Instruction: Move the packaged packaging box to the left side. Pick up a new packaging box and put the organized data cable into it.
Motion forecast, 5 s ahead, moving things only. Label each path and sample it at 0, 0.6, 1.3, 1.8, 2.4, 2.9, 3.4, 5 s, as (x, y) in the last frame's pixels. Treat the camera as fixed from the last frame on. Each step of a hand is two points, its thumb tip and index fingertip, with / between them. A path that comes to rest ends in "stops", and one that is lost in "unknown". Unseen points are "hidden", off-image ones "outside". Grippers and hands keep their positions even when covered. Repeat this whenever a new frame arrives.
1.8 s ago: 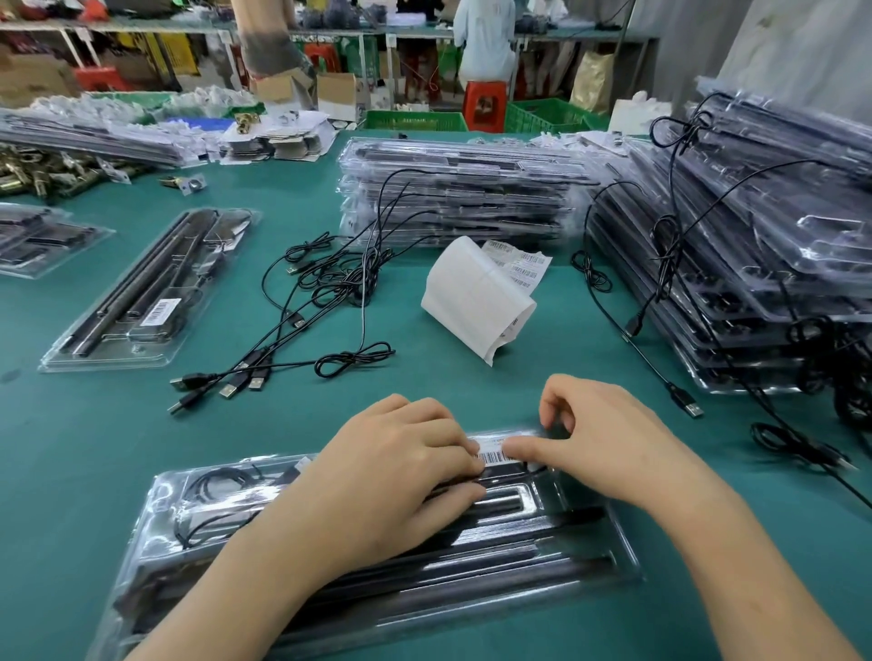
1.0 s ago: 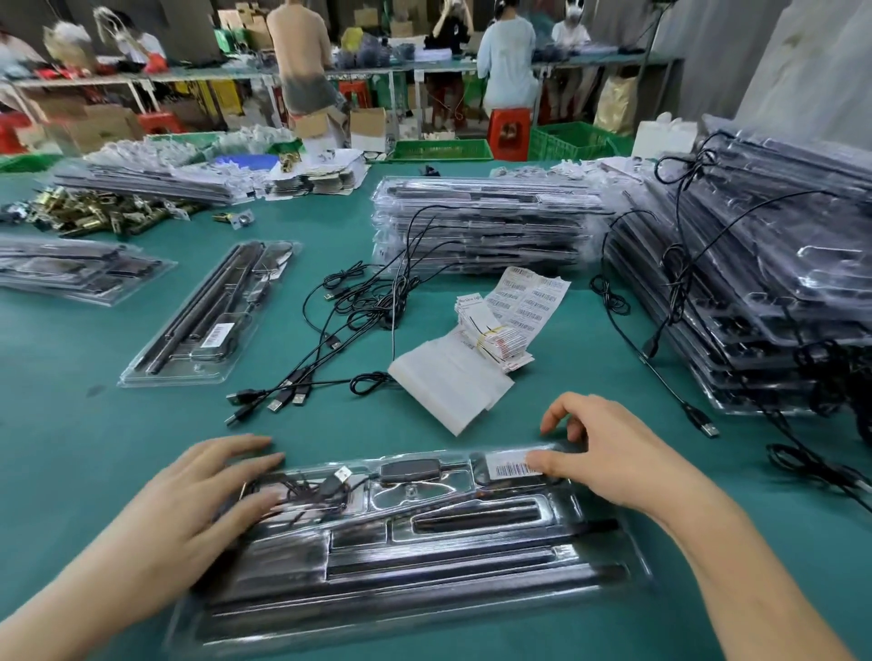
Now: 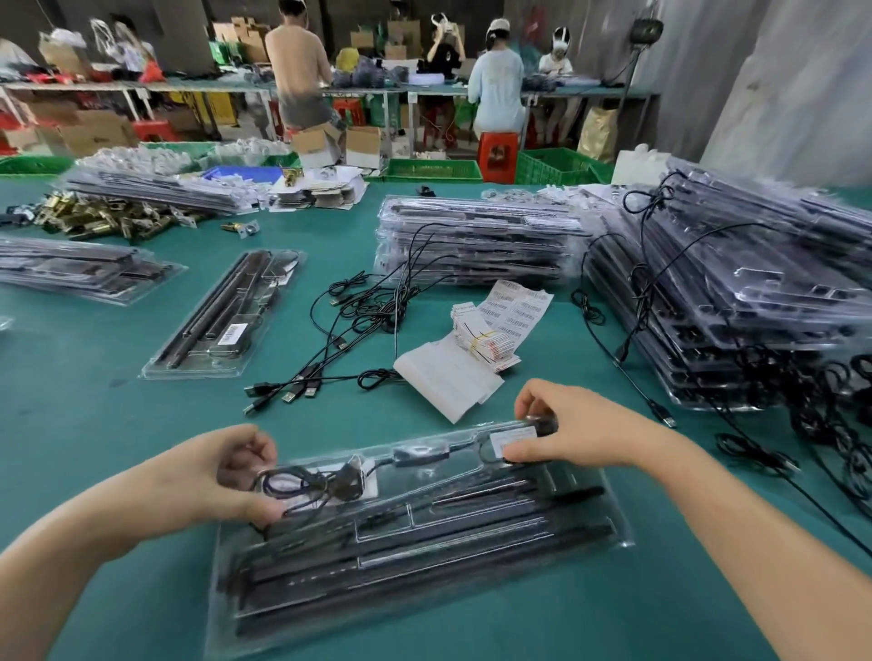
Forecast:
clear blister pack with barcode, black rods and coiled cable: (416, 525) (428, 439) (440, 414) (387, 437) (290, 317) (221, 308) (213, 292) hidden
white barcode sticker: (514, 440) (567, 410) (582, 343) (509, 403) (329, 331) (248, 317) (217, 305) hidden
left hand: (280, 526)/(277, 474) (250, 423)/(251, 402) (280, 432)/(311, 404) (167, 334)/(253, 351) (270, 392)/(300, 382) (239, 343)/(264, 342) (202, 324)/(197, 328) unknown
right hand: (499, 452)/(516, 419) (562, 430)/(571, 389) (579, 359)/(574, 321) (513, 422)/(506, 423) (316, 337)/(320, 357) (237, 315)/(247, 335) (330, 360)/(332, 353) (430, 351)/(450, 316)

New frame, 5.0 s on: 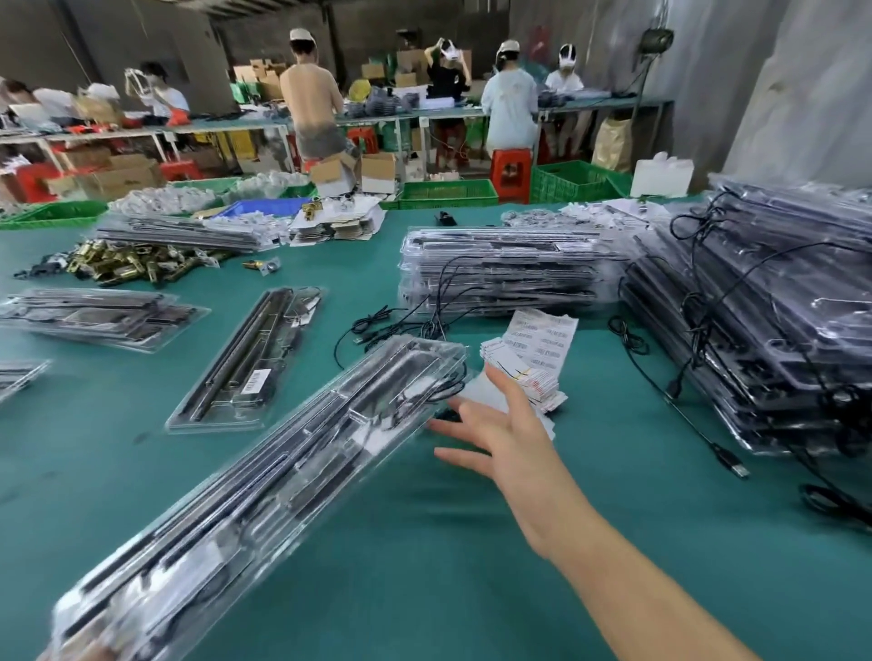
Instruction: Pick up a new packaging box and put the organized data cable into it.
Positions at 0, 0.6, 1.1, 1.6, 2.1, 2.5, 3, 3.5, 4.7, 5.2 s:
clear blister pack with barcode, black rods and coiled cable: hidden (400, 609) (399, 643) (410, 648) (409, 644) (409, 643) (417, 644) (411, 644) (416, 637) (425, 627)
right hand: (463, 402)/(482, 360) (629, 580)/(633, 519) (643, 601)/(656, 562) (625, 604)/(637, 571) (608, 614)/(608, 580) (604, 600)/(587, 554) (604, 592)/(589, 562) outside/(594, 574) outside/(620, 623) outside/(615, 623)

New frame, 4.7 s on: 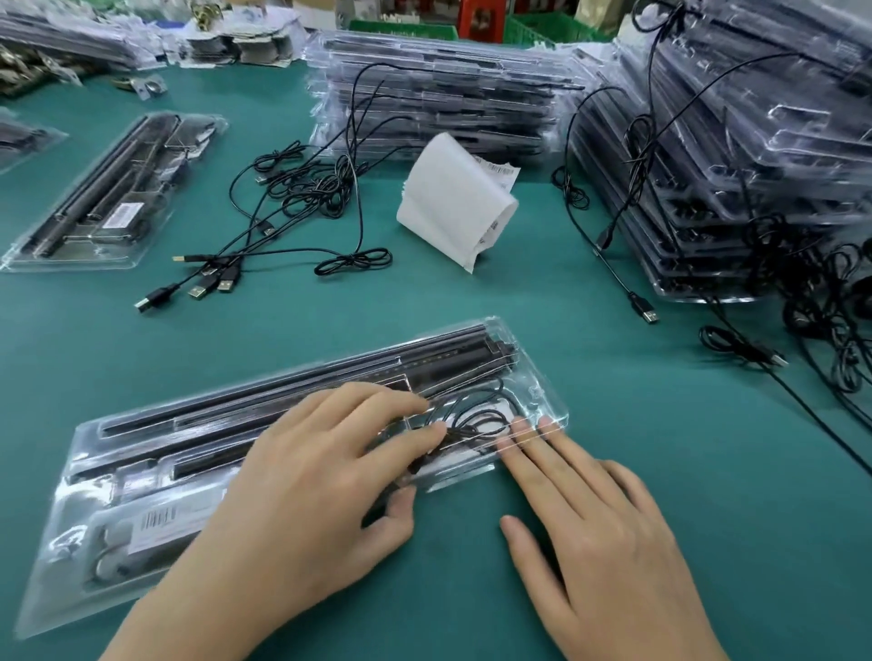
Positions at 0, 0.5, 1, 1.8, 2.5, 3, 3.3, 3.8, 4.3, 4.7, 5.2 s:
clear blister pack with barcode, black rods and coiled cable: (293, 459) (302, 450) (304, 445) (306, 443) (301, 443) (300, 446) stops
white barcode sticker: (174, 519) (179, 504) (173, 497) (168, 489) (170, 494) (173, 497) (174, 499) (182, 503) stops
left hand: (398, 485)/(432, 434) (407, 484)/(385, 497) (462, 555)/(400, 479) (448, 490)/(433, 402) (428, 495)/(425, 410) (411, 509)/(417, 418) (437, 510)/(434, 417) (411, 526)/(428, 446) (421, 490)/(430, 439) (421, 479)/(437, 430) (433, 472)/(445, 422)
right hand: (513, 518)/(509, 444) (512, 522)/(504, 445) (510, 523)/(503, 433) (492, 528)/(492, 427) (446, 515)/(459, 404) (462, 494)/(463, 400) (461, 493)/(459, 400) (461, 499)/(462, 400) (547, 514)/(523, 440) (544, 519)/(508, 467) (539, 539)/(507, 474)

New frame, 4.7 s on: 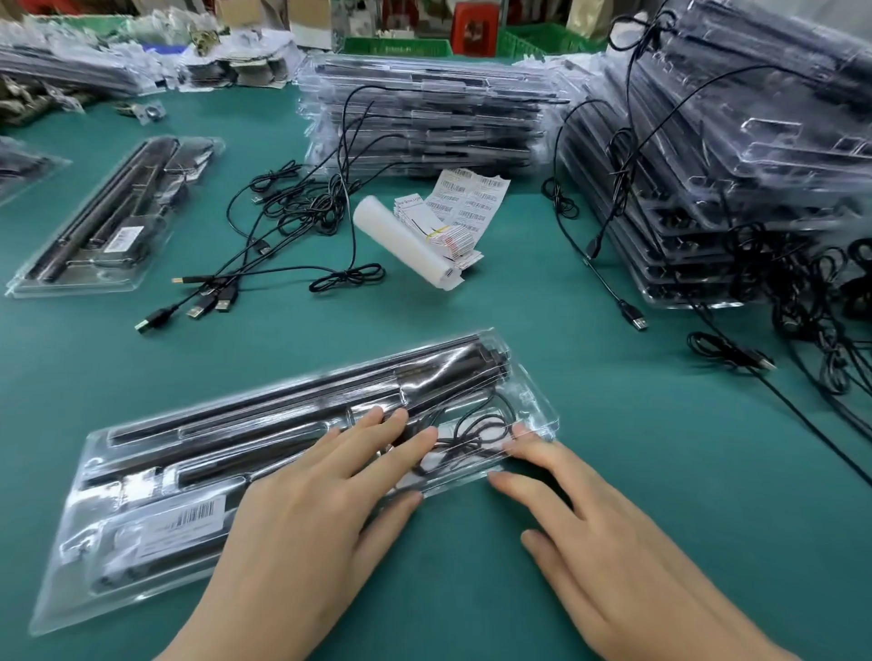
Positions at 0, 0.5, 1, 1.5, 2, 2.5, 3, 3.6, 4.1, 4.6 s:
left hand: (413, 493)/(429, 442) (426, 485)/(438, 435) (425, 493)/(432, 443) (427, 470)/(441, 431) (428, 465)/(441, 408) (440, 464)/(423, 398) (376, 418)/(363, 366) (253, 404)/(268, 366) (283, 417)/(277, 349) (345, 461)/(347, 352)
right hand: (536, 529)/(501, 478) (531, 549)/(499, 485) (535, 413)/(527, 396) (517, 418)/(525, 420) (529, 433)/(508, 383) (433, 388)/(426, 333) (427, 396)/(426, 344) stops

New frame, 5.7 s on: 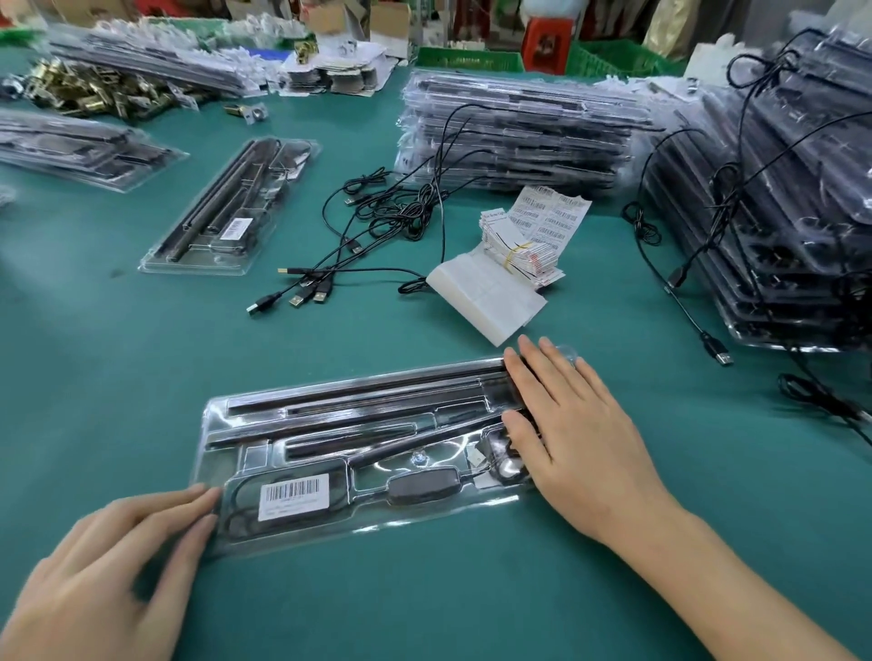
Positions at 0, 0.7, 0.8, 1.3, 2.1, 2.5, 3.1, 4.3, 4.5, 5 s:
clear blister pack with barcode, black rods and coiled cable: (384, 447) (379, 453) (382, 452) (393, 436) (360, 405) (361, 373) (333, 327) (322, 324) (322, 326) (325, 336)
white barcode sticker: (294, 496) hidden hidden hidden (273, 496) (276, 494) (283, 463) (304, 460) (307, 461) (311, 464)
left hand: (196, 523)/(212, 495) (512, 496)/(503, 346) (504, 502)/(503, 351) (509, 510)/(521, 327) (473, 458)/(463, 266) (398, 303)/(410, 262) (335, 291)/(359, 286) (320, 300)/(332, 301) (313, 299)/(337, 295) (317, 309)/(339, 307)
right hand: (512, 405)/(509, 343) (516, 402)/(512, 342) (526, 397)/(516, 336) (608, 412)/(621, 428) (575, 362)/(556, 373) (561, 275)/(542, 284) (493, 215)/(482, 236) (457, 215)/(447, 223) (454, 215)/(446, 222) (458, 221)/(447, 231)

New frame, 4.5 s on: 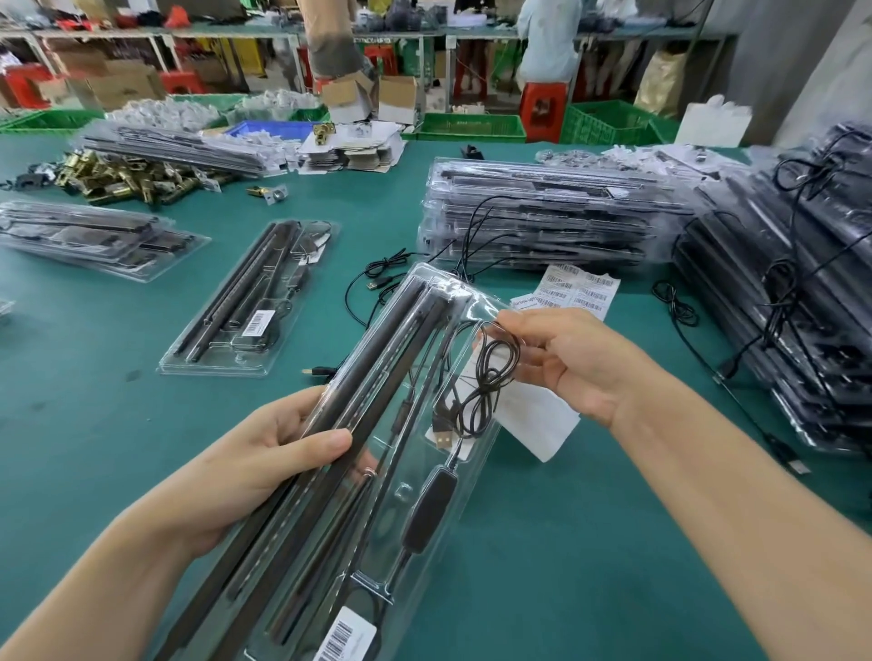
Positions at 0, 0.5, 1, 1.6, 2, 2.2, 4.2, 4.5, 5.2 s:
clear blister pack with barcode, black rods and coiled cable: (361, 470) (363, 481) (313, 435) (242, 283) (242, 295) (246, 294) (267, 288) stops
clear blister pack with black rods and loose cable: (555, 181) (555, 181) (555, 181) (555, 181) (555, 181) (555, 181) hidden hidden (531, 526)
white barcode sticker: (345, 638) (349, 644) (297, 577) (267, 316) (242, 319) (246, 320) hidden hidden (260, 327)
left hand: (349, 436)/(372, 419) (356, 449)/(373, 430) (306, 381)/(321, 379) (252, 244)/(231, 232) (257, 257)/(243, 251) (256, 256)/(235, 256) unknown
right hand: (492, 322)/(484, 329) (499, 330)/(486, 338) (494, 271)/(473, 298) (609, 429)/(594, 427) (606, 427)/(586, 428) (600, 422)/(582, 415) (542, 455)/(532, 430) (525, 461)/(522, 431) (684, 562)/(653, 576)

